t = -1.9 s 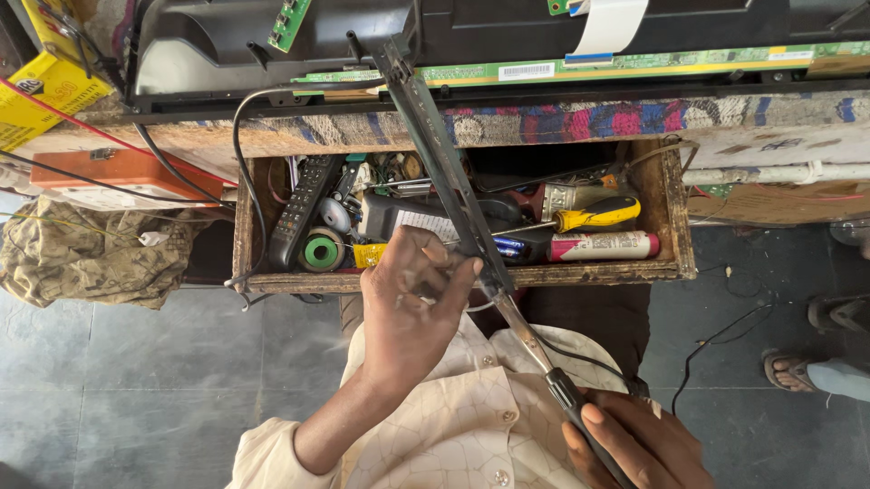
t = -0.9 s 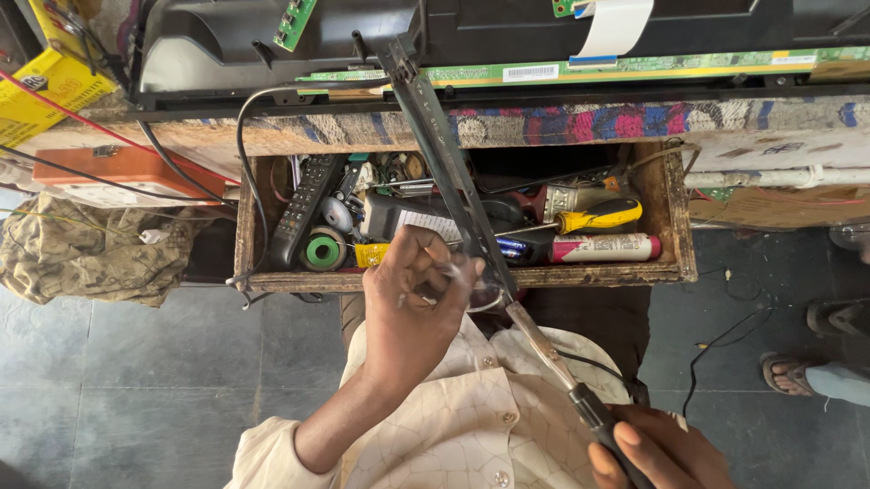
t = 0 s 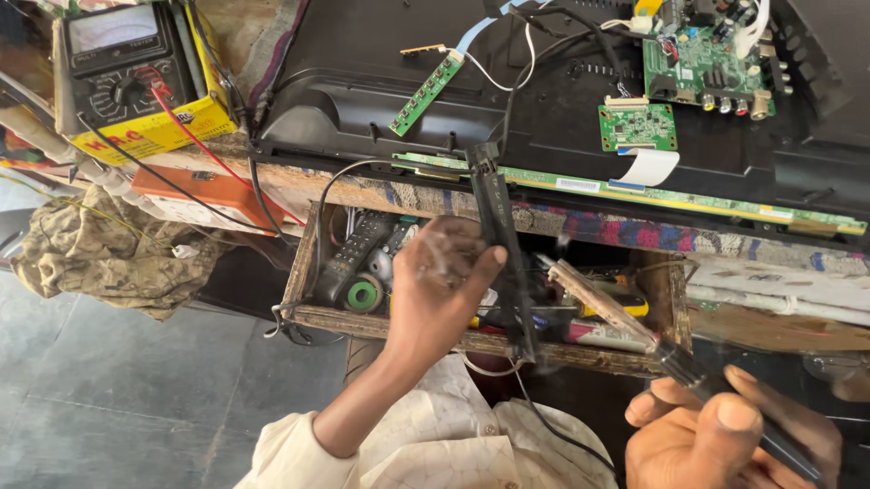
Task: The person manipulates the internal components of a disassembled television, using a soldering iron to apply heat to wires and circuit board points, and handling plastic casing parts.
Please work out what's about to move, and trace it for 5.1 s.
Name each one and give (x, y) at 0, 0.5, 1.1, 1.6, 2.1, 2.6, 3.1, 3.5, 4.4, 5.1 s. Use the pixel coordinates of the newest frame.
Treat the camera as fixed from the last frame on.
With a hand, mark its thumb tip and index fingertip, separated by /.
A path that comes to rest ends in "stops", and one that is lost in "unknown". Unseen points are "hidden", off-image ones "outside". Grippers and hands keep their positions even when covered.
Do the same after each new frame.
black plastic casing strip: (503, 251) (513, 253) (522, 272) (528, 270) (618, 258) (619, 239) (598, 188) (600, 183) (605, 136) (601, 76)
soldering iron: (673, 360) (668, 337) outside outside hidden hidden hidden hidden hidden hidden
black power cord: (340, 171) (340, 171) hidden hidden (356, 227) (539, 99) hidden hidden (352, 276) (380, 228)
left hand: (500, 253)/(485, 238) (503, 247)/(492, 255) (454, 194)/(446, 171) (470, 191)/(455, 181) (530, 174)/(524, 151) (521, 199)/(557, 151) (535, 192)/(571, 168) (560, 204)/(585, 158) (542, 141)/(559, 128) (593, 101)/(603, 65)
right hand: (735, 393)/(716, 364) (719, 392)/(729, 369) outside outside outside (600, 202)/(617, 168) (598, 209)/(588, 185) (615, 204)/(612, 216) (614, 151)/(625, 138) (605, 116)/(629, 89)

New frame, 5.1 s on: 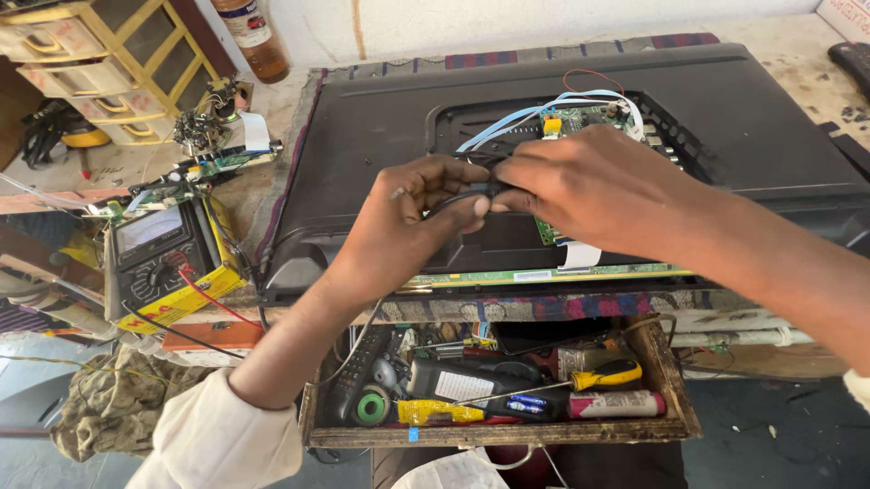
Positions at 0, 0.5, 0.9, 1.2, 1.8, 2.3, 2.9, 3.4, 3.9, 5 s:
black plastic casing strip: (492, 186) (498, 169) (534, 237) (503, 249) (483, 261) (476, 248) (477, 260) (471, 249) (475, 247) (482, 253)
black power cord: (370, 321) (449, 252) (357, 306) (348, 313) (354, 310) (358, 307) (363, 282) (348, 324) hidden (434, 175)
left hand: (486, 205)/(492, 179) (459, 184)/(478, 184) (433, 180)/(451, 151) (437, 171)/(442, 172) (468, 154)/(441, 180) (466, 135)/(442, 174) (470, 143)/(451, 185) (458, 133)/(429, 184) (458, 127)/(425, 180) (452, 178)/(449, 145)
right hand: (505, 210)/(517, 189) (500, 190)/(489, 154) (476, 187)/(452, 137) (459, 188)/(463, 174) (463, 201)/(480, 202) (462, 188)/(469, 189) (467, 184)/(475, 199) (458, 171)/(459, 181) (458, 173)/(461, 174) (461, 168)/(479, 179)

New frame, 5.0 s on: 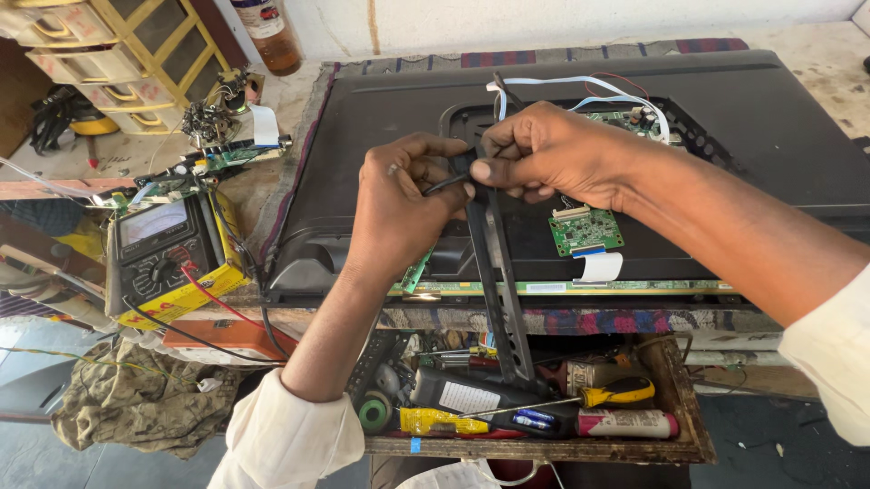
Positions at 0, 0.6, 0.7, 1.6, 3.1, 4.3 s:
black plastic casing strip: (495, 265) (487, 267) (488, 265) (483, 267) (524, 181) (576, 441)
black power cord: (446, 182) (443, 178) (445, 182) (444, 177) (381, 325) (402, 261)
left hand: (465, 186)/(462, 151) (462, 183)/(461, 148) (463, 182)/(460, 146) (461, 182)/(455, 143) (478, 202)/(489, 192) (537, 461)/(528, 385)
right hand: (475, 175)/(493, 187) (476, 166)/(497, 186) (472, 171)/(496, 185) (474, 166)/(493, 181) (534, 205)/(557, 191) (580, 427)/(589, 395)

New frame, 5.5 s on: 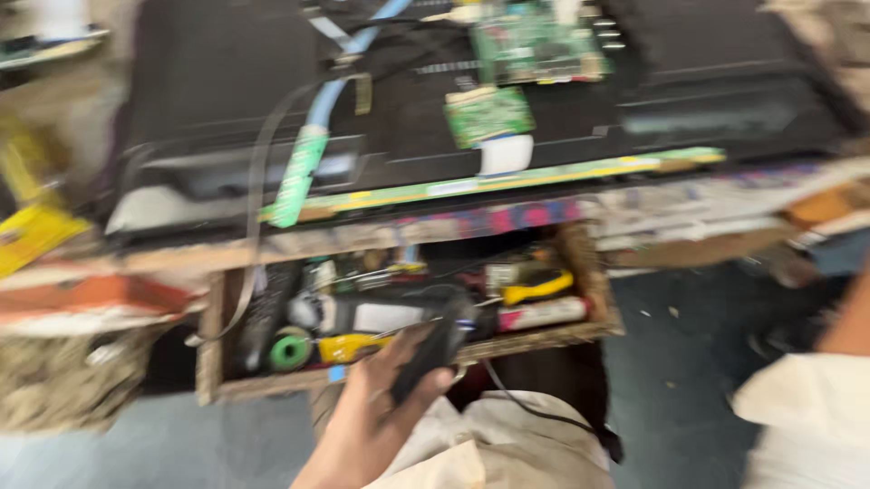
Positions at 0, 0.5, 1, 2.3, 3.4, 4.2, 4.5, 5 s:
black plastic casing strip: (432, 353) (414, 358) (402, 354) (430, 346) (434, 337) stops
soldering iron: hidden hidden outside (562, 344) stops
left hand: (443, 378)/(432, 330) (438, 380)/(423, 313) (419, 383)/(404, 316) (451, 369)/(433, 314) stops

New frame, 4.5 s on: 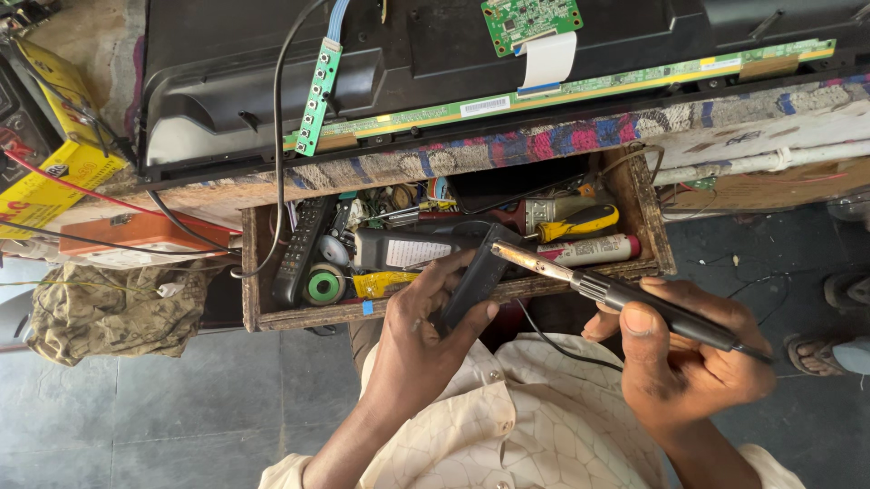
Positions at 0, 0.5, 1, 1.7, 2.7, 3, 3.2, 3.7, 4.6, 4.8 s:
black plastic casing strip: (472, 283) (474, 283) (470, 286) (469, 287) (423, 291) (352, 259) (347, 266) (344, 265) (347, 266) (337, 258)
soldering iron: (614, 293) (615, 295) (611, 295) (608, 297) (718, 333) (621, 367) (574, 374) (545, 399) (536, 395) (549, 398)
left hand: (493, 309)/(477, 254) (495, 311)/(478, 257) (491, 311)/(475, 256) (490, 311)/(474, 258) (441, 280)/(429, 237) (341, 237)/(325, 218) (329, 241)/(315, 225) (344, 247)/(323, 228) (357, 252)/(334, 234) (350, 250)/(325, 234)
right hand: (638, 306)/(656, 275) (635, 312)/(654, 279) (628, 309)/(643, 272) (627, 312)/(651, 283) (722, 342)/(713, 324) (639, 355)/(634, 334) (619, 384)/(619, 351) (567, 419)/(574, 386) (556, 423)/(563, 382) (577, 426)/(587, 388)

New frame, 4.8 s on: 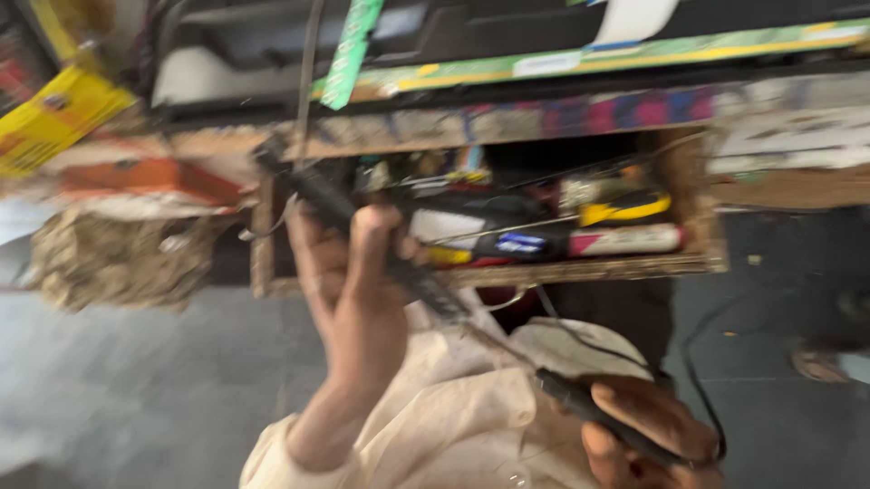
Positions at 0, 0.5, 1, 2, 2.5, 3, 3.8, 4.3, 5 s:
black plastic casing strip: (356, 228) (337, 266) (320, 300) (298, 374) (359, 383) (354, 339) (319, 268) (334, 270) (346, 266)
soldering iron: (571, 394) outside hidden hidden hidden hidden hidden hidden hidden
wooden tool drawer: (489, 215) (489, 215) (489, 215) (479, 258) (466, 250) (474, 256) stops
yellow-handled screwdriver: (612, 209) (612, 209) (612, 209) (612, 209) (612, 209) (578, 255) stops
left hand: (373, 220)/(343, 199) (386, 210)/(370, 196) (299, 314)/(312, 269) (298, 386)/(328, 350) (368, 398)/(377, 366) (372, 368)/(386, 338) (320, 258)/(329, 252) (281, 249)/(343, 232) (305, 244)/(370, 221)
right hand: (600, 425)/(614, 387) outside (695, 188)/(704, 194) (628, 396)/(624, 372) (617, 373)/(562, 343) (568, 292)/(538, 281) (559, 351)/(558, 352) (551, 351)/(545, 345) (562, 350)/(564, 346)

